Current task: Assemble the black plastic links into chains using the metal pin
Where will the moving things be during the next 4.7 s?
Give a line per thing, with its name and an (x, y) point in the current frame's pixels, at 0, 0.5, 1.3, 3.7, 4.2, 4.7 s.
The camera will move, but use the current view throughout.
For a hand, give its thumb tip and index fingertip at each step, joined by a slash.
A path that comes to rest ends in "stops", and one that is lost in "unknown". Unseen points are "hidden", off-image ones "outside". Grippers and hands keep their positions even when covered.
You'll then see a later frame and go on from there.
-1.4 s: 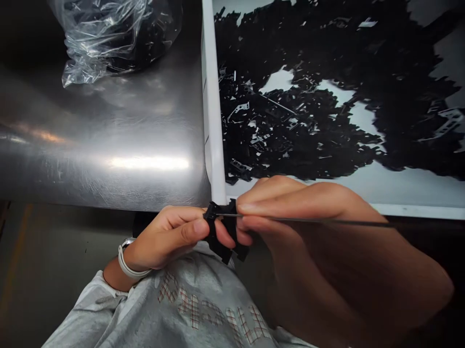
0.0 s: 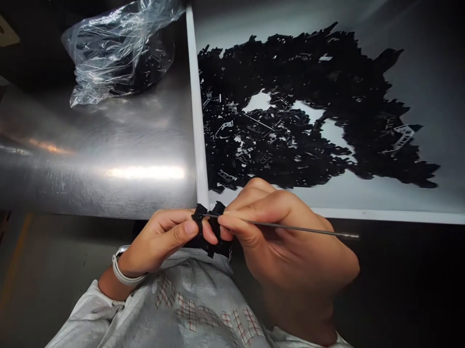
long metal pin: (283, 226) (289, 230) (313, 238) hidden (313, 243) (309, 237)
pair of black plastic links: (211, 228) (213, 228) (220, 231) (224, 233) (216, 229) (214, 229)
left hand: (197, 218)/(209, 255) (203, 217)/(213, 253) (205, 220)/(223, 257) (207, 223)/(235, 259) (201, 219)/(228, 253) (194, 216)/(220, 245)
right hand: (211, 211)/(227, 232) (222, 215)/(227, 234) (227, 219)/(236, 244) unknown

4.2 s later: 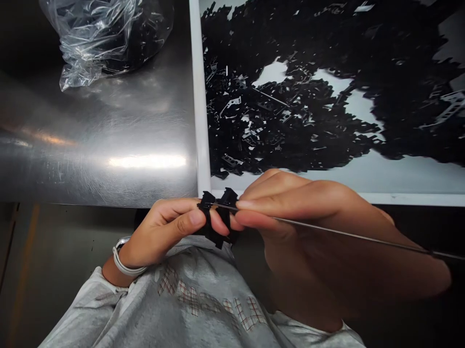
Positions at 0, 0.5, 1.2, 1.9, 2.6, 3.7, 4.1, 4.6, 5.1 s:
long metal pin: (338, 232) (332, 225) (265, 195) (254, 190) (249, 184) (253, 190) (251, 188) (248, 189) (247, 192)
pair of black plastic links: (218, 217) (216, 216) (231, 238) (232, 238) (223, 235) (232, 238) (230, 236) (226, 235) (226, 237)
left hand: (201, 206)/(231, 242) (193, 204)/(222, 233) (219, 231)/(224, 272) (220, 224)/(206, 261) (202, 219)/(201, 256) (218, 235)/(203, 263) (209, 226)/(226, 267) (210, 228)/(206, 262) (210, 228)/(205, 263)

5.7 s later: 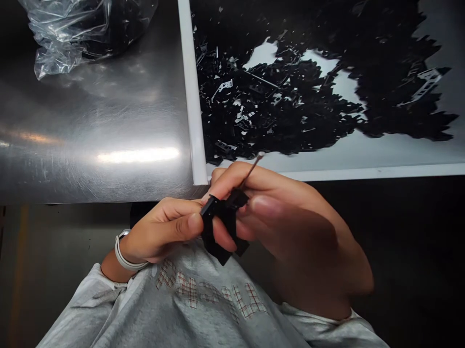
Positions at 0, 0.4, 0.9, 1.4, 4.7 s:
long metal pin: (249, 173) (265, 166) (261, 167) (264, 165) hidden
pair of black plastic links: (222, 226) (221, 225) (218, 222) (207, 205) hidden
left hand: (201, 215)/(193, 253) (200, 212)/(197, 249) (197, 210)/(200, 246) (184, 197)/(208, 222) (259, 125)/(271, 120)
right hand: (225, 192)/(226, 211) (220, 187)/(218, 197) (213, 187)/(220, 201) (228, 187)/(220, 178) (221, 220)/(209, 237)

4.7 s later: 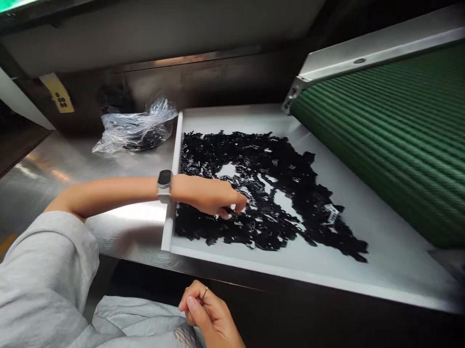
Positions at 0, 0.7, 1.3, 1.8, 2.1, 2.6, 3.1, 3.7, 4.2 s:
long metal pin: hidden (247, 230) (192, 227) (179, 232) (176, 231) (169, 231) (172, 238) (177, 257) (186, 261)
pair of black plastic links: hidden (208, 218) (165, 239) (157, 246) (153, 249) (147, 258) (146, 253) (152, 264) (151, 270)
left hand: (225, 215)/(234, 214) (221, 224)/(217, 210) (168, 243)/(163, 224) (156, 275)/(153, 236) (153, 293)/(148, 243) (135, 257)/(156, 240) (140, 234)/(141, 253) (149, 247)/(152, 270) (147, 248)/(145, 283)
right hand: (186, 291)/(178, 317) (199, 216)/(199, 213) (170, 238)/(161, 242) (147, 246)/(154, 252) (140, 245)/(153, 247) (140, 244)/(150, 249) (142, 249)/(160, 258) (134, 259)/(155, 256) (142, 258)/(161, 259)

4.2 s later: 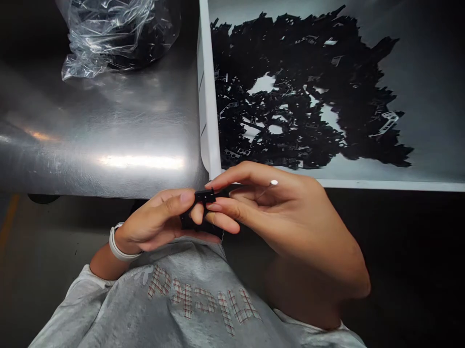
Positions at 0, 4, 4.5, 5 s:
long metal pin: (262, 191) (301, 200) (307, 188) (302, 185)
pair of black plastic links: (202, 210) (208, 191) (208, 192) (204, 193)
left hand: (195, 186)/(189, 223) (194, 181)/(207, 231) (196, 179)/(212, 220) (191, 181)/(209, 220)
right hand: (199, 198)/(205, 197) (233, 195)/(234, 209) (245, 165)/(246, 221) (211, 176)/(244, 217)

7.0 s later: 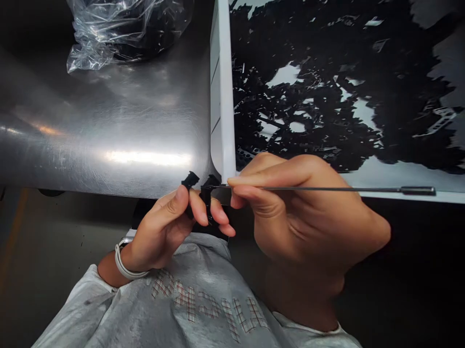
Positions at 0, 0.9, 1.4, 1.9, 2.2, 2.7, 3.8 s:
long metal pin: (327, 189) (313, 195) (320, 195) (283, 197) (265, 198) (260, 195) hidden
pair of black plastic links: (203, 198) (204, 198) (204, 197) (202, 194) (223, 218) (227, 224) (230, 220)
left hand: (193, 179)/(201, 225) (195, 180)/(201, 227) (195, 179)/(204, 226) (193, 179)/(189, 228) (210, 198)/(187, 251) (216, 201)/(201, 260) (210, 187)/(207, 242)
right hand: (227, 181)/(231, 196) (218, 179)/(237, 213) (222, 175)/(228, 209) unknown

